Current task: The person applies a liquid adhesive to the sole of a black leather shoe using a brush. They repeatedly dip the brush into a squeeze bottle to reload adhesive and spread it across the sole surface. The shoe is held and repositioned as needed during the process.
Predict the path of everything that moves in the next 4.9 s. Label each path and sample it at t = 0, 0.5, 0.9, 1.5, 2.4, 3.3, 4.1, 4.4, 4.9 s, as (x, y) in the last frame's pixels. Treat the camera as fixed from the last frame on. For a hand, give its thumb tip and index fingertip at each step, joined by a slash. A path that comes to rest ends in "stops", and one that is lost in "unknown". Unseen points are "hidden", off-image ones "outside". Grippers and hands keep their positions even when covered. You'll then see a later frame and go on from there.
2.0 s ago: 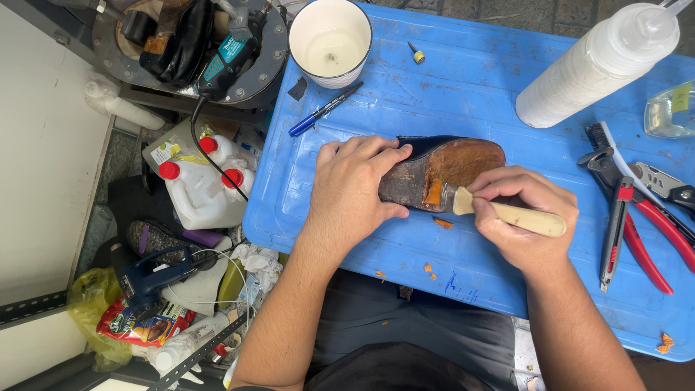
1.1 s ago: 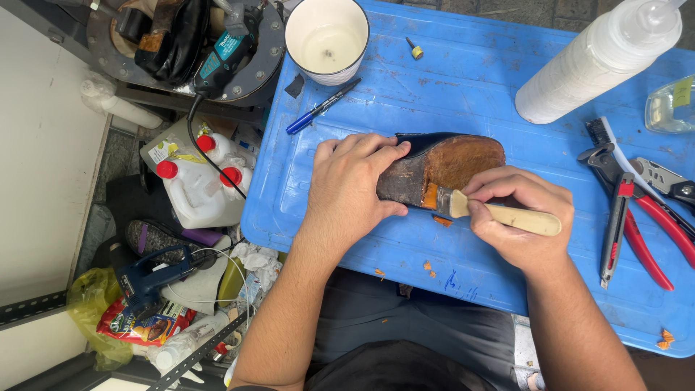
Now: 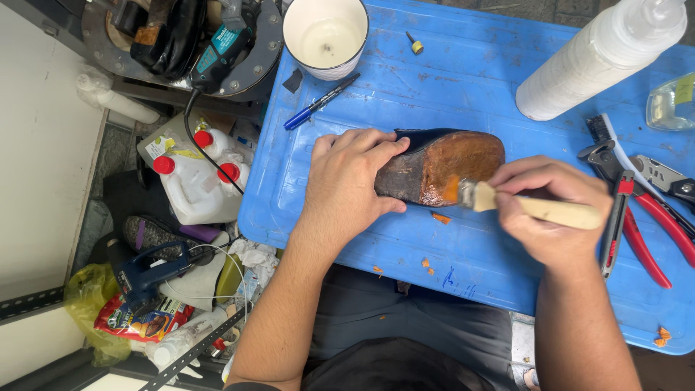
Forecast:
wooden-handled brush: (521, 204) (522, 202) (507, 192) (514, 180) (489, 201) (527, 193) (506, 188) (501, 189) (535, 191)
right hand: (490, 193)/(498, 191) (488, 189)/(500, 191) (489, 181)/(522, 165) (493, 170)/(538, 160) (467, 191)/(506, 188) (501, 183)/(540, 184) (491, 173)/(528, 172) (489, 173)/(526, 174) (505, 180)/(542, 178)

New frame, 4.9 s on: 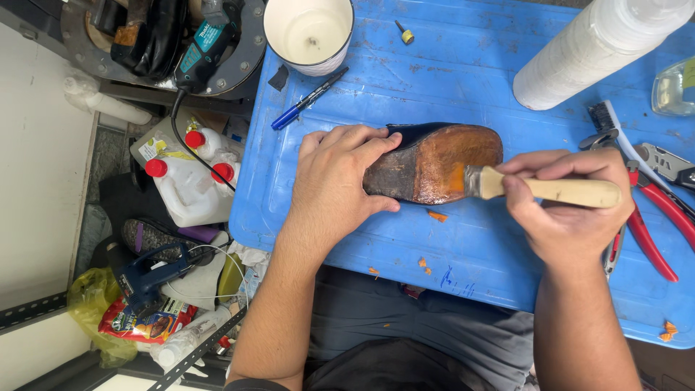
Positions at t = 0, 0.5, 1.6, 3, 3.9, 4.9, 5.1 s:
black leather shoe with brown sole: (408, 164) (408, 163) (443, 168) (436, 114) (434, 101) (431, 108) (433, 111)
wooden-handled brush: (534, 188) (543, 181) (522, 232) (554, 117) (567, 166) (559, 175) (558, 182)
white squeeze bottle: (591, 49) (591, 49) (591, 49) (607, 30) (574, 101) (557, 117) (556, 126)
left hand: (396, 212)/(397, 135) (395, 213)/(397, 135) (406, 175)/(437, 155) (403, 75)/(415, 69) stops
right hand: (502, 176)/(542, 174) (518, 171)/(558, 174) (460, 245)/(512, 242) (637, 47)/(551, 28) (567, 128)/(579, 103) (555, 140)/(571, 114) (555, 146)/(564, 123)

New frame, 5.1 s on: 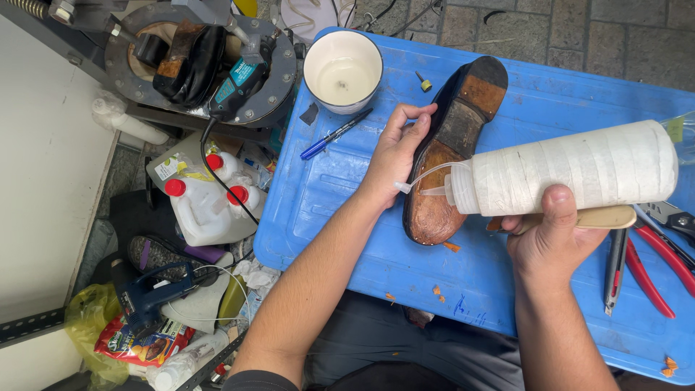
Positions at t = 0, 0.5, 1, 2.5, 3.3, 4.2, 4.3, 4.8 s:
wooden-handled brush: (563, 219) (561, 235) (563, 251) (551, 238) (494, 226) (497, 228) (495, 218) (501, 239)
white squeeze bottle: (563, 172) (557, 189) (558, 206) (596, 149) stops
left hand: (426, 116)/(436, 111) (425, 117)/(437, 112) (424, 116)/(434, 112) (436, 125)/(442, 120) stops
right hand: (562, 188)/(566, 170) (560, 206)/(564, 185) (562, 224)/(567, 202) (566, 236)/(566, 230) (468, 214)/(502, 220) (473, 219)/(499, 215) (474, 213)/(502, 212) (475, 234)/(502, 229)

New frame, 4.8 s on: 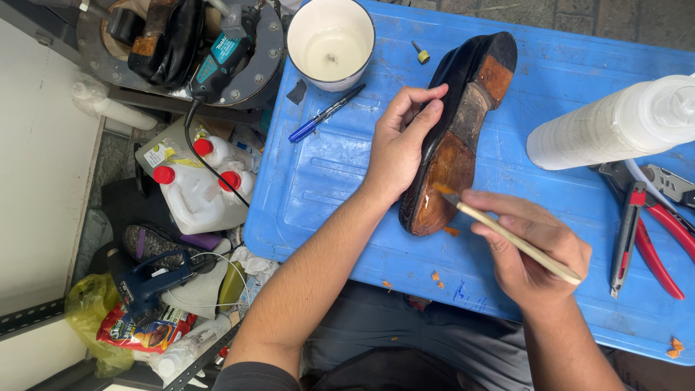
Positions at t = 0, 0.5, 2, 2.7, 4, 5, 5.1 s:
black leather shoe with brown sole: (454, 137) (456, 137) (453, 132) (453, 130) (452, 126) stops
wooden-handled brush: (504, 231) (505, 217) (492, 221) (491, 236) (504, 241) (465, 250) (465, 253)
left hand: (438, 106)/(445, 97) (438, 103)/(445, 94) (435, 93)/(443, 86) (434, 92)/(444, 85) (439, 84)/(448, 76) (429, 80)/(446, 68) (428, 79)/(446, 68)
right hand: (476, 227)/(506, 220) (477, 210)/(510, 201) (463, 215)/(497, 203) (462, 231)/(491, 217) (473, 240)/(503, 224) (444, 244)/(464, 231) (449, 253)/(463, 236)

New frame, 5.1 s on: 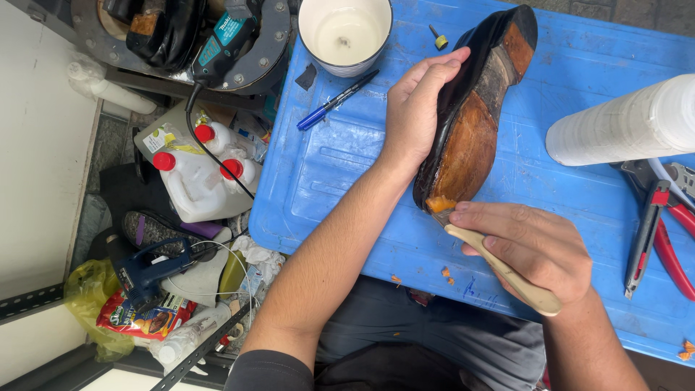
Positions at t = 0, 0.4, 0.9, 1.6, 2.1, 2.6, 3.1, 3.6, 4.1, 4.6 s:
wooden-handled brush: (489, 255) (487, 258) (487, 256) (495, 259) (499, 261) (501, 257) (506, 262) (526, 257) (545, 245) (567, 211)
left hand: (449, 65)/(468, 53) (449, 64)/(467, 53) (448, 64)/(466, 53) (444, 61)/(463, 49) (444, 60)/(462, 49) (443, 60)/(461, 49) (442, 61)/(461, 48) (437, 60)/(457, 48) (430, 55)/(457, 45) (419, 58)/(444, 43)
right hand: (471, 254)/(488, 237) (467, 251)/(487, 239) (470, 248)/(487, 238) (471, 249)/(490, 241) (478, 253)/(496, 241) (475, 249)/(498, 244) (483, 250)/(500, 244) (492, 247)/(518, 239) (519, 233)/(554, 225) (546, 214)/(584, 199)

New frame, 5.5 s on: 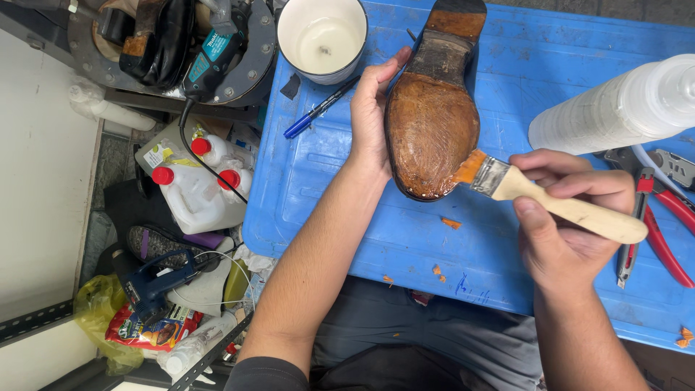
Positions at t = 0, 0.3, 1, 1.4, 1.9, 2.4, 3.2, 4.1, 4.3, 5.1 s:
wooden-handled brush: (546, 198) (544, 192) (521, 196) (532, 194) (539, 203) (538, 200) (555, 172) (520, 132) (482, 163) (512, 141)
right hand: (516, 204)/(559, 189) (519, 197)/(558, 183) (506, 203)/(539, 194) (511, 201)/(548, 191) (513, 206)/(552, 193) (511, 201)/(552, 191) (530, 171)/(562, 154) (495, 135)/(516, 131) (459, 164)/(477, 149) (481, 147)/(496, 147)

